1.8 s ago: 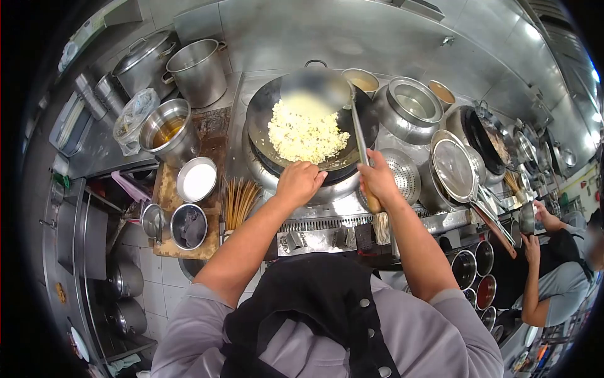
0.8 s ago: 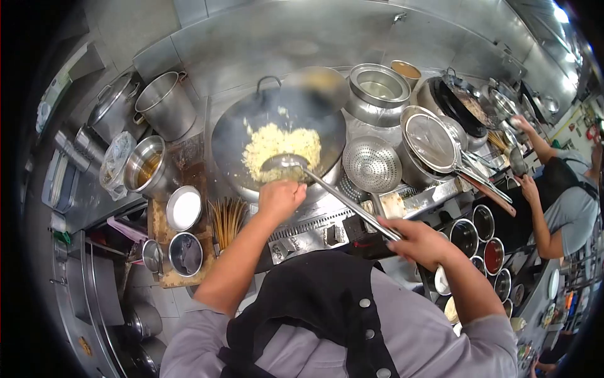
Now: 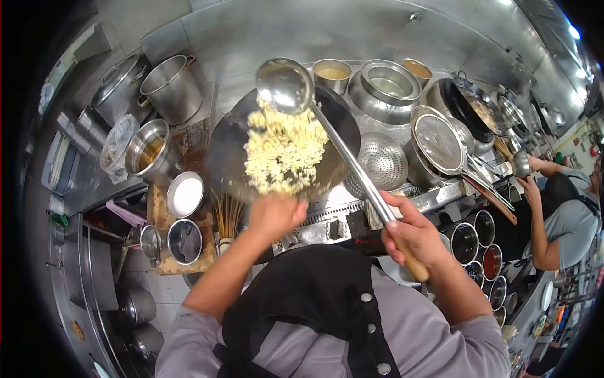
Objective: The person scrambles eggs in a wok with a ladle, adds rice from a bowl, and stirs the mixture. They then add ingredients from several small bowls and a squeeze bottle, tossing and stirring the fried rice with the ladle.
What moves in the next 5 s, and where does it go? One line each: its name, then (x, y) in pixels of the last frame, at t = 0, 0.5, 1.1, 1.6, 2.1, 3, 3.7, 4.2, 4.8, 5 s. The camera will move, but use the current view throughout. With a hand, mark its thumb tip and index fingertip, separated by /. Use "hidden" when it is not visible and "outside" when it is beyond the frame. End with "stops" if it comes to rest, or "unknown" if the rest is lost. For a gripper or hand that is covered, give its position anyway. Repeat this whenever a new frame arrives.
large black wok: (284, 146) (284, 138) (282, 134) (279, 119) (278, 117) (280, 117) (285, 132) (288, 132) (286, 152) (282, 136)
long steel ladle with wooden handle: (344, 153) (348, 158) (332, 162) (312, 148) (303, 142) (325, 125) (331, 157) (340, 166) (340, 160) (342, 190)
left hand: (305, 203)/(289, 210) (309, 188)/(293, 197) (308, 199)/(295, 205) (301, 165)/(290, 171) (300, 167)/(287, 172) (296, 166)/(283, 171) (309, 200)/(295, 206) (311, 201)/(296, 208) (308, 229)/(292, 234) (306, 183)/(291, 191)
right hand: (389, 223)/(378, 195) (391, 214)/(378, 192) (362, 199)/(357, 181) (327, 190)/(330, 168) (321, 184)/(319, 164) (332, 157)/(333, 143) (368, 204)/(363, 180) (372, 213)/(368, 188) (372, 232)/(373, 208) (361, 255)/(367, 233)

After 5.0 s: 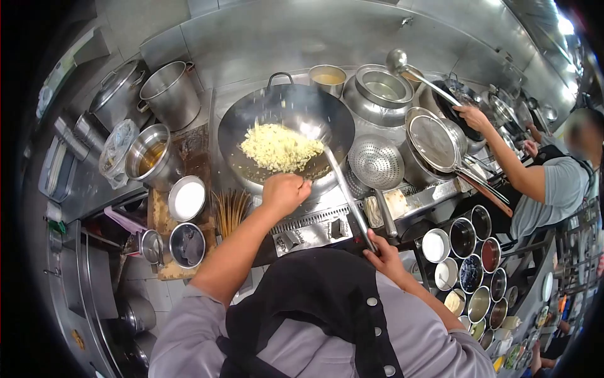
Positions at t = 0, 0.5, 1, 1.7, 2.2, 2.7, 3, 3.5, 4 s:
large black wok: (286, 137) (289, 159) (318, 195) (325, 205) (327, 226) (330, 243) (333, 243) (326, 236) (288, 218)
long steel ladle with wooden handle: (343, 187) (396, 208) (386, 219) stops
small steel bowl for shredded vegetables: hidden hidden hidden hidden outside outside outside outside (356, 246)
left hand: (310, 181)/(295, 190) (307, 235)/(291, 240) (338, 272)/(326, 280) (345, 275)/(334, 281) (349, 276)/(331, 275) (347, 278)/(331, 274) (345, 278)/(332, 273) (347, 280)/(334, 277) (340, 284)/(329, 280)
right hand: (364, 249)/(369, 228) (395, 252)/(402, 238) (367, 248)/(365, 238) (388, 310)/(389, 302) outside/(369, 377) outside outside outside (394, 260)/(359, 273)

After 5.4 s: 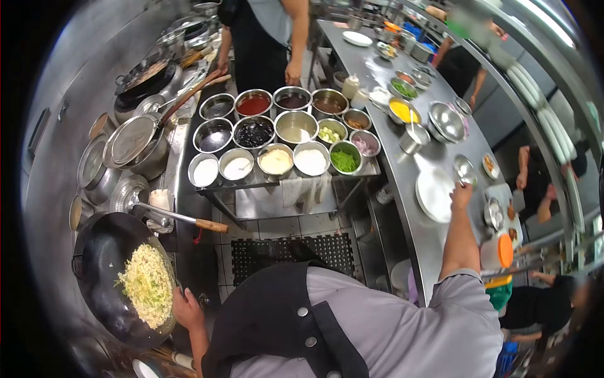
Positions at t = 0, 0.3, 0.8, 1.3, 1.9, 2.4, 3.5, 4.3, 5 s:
large black wok: (126, 279) (124, 267) (121, 266) (122, 268) (122, 285) (122, 297) (120, 270) (127, 257) (105, 253)
small steel bowl for shredded vegetables: (464, 170) (454, 155) hidden hidden hidden hidden hidden hidden hidden
squeeze bottle of dark sauce: (350, 87) (350, 87) (349, 89) (352, 86) (253, 55) (162, 262) (258, 120) (350, 91) (345, 88)
left hand: (185, 287)/(178, 285) (183, 282)/(180, 285) (180, 280)/(179, 288) (179, 280)/(179, 287) (177, 281)/(178, 291) (182, 289)/(179, 295) (179, 277)/(180, 291) (177, 276)/(179, 288) (145, 276)/(149, 293)
right hand: (456, 179)/(460, 178) (420, 123)/(424, 120) (342, 87)/(355, 75) (347, 80)/(355, 72) (258, 75)/(250, 50) (174, 257)/(153, 247) (252, 132)/(250, 104) (349, 89)/(353, 81) (233, 153)/(226, 147)

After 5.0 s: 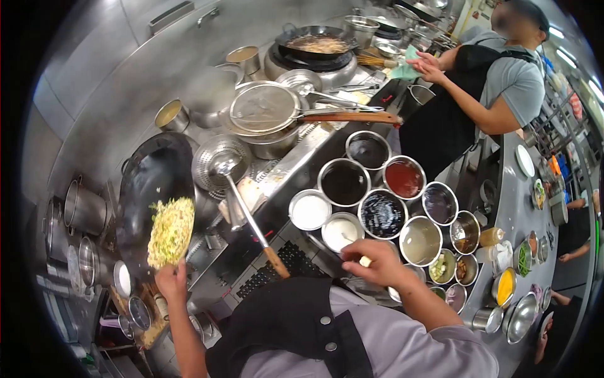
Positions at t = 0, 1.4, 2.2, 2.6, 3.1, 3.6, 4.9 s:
large black wok: (157, 210) (133, 173) (134, 176) (129, 184) (132, 179) (128, 184) (131, 210)
long steel ladle with wooden handle: (246, 212) (246, 212) (246, 212) (246, 212) (246, 212) (246, 212) (154, 206)
left hand: (181, 259)/(175, 273) (154, 205)/(150, 218) (155, 206)/(151, 218) (153, 207)/(149, 219) (154, 206)/(151, 218) (152, 209)/(148, 220) (171, 253)/(168, 263)
right hand: (346, 264)/(344, 250) (267, 239)/(270, 236) (269, 235)/(273, 234) (272, 231)/(272, 232) (270, 236)/(274, 236) (260, 227)/(260, 236) (178, 234)/(172, 214)

